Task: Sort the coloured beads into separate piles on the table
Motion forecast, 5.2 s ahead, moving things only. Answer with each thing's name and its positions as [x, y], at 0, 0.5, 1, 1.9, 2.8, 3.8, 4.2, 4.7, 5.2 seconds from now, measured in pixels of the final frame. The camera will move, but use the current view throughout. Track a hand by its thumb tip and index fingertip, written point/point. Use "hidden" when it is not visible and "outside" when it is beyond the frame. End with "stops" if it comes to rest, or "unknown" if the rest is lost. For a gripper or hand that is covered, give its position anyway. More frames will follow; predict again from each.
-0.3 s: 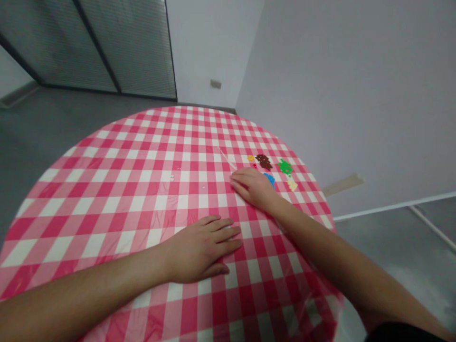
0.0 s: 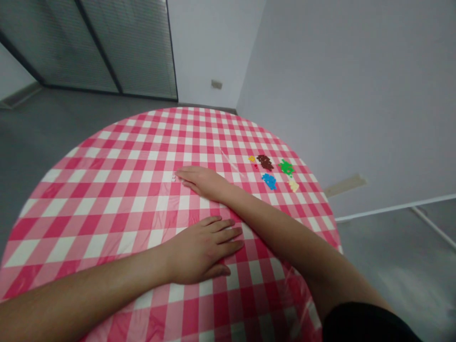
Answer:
small red bead: [175, 178] [182, 181] [231, 181] [251, 167] hidden hidden hidden hidden hidden
left hand: [233, 274]/[245, 246] [233, 274]/[245, 246] [232, 273]/[245, 246] [232, 274]/[246, 246] [172, 216]/[179, 197] [186, 235]/[190, 208] stops
right hand: [182, 181]/[173, 177] [191, 184]/[181, 186] [234, 183]/[227, 184] [256, 171]/[246, 166] [253, 221]/[250, 196] [253, 232]/[250, 209] stops

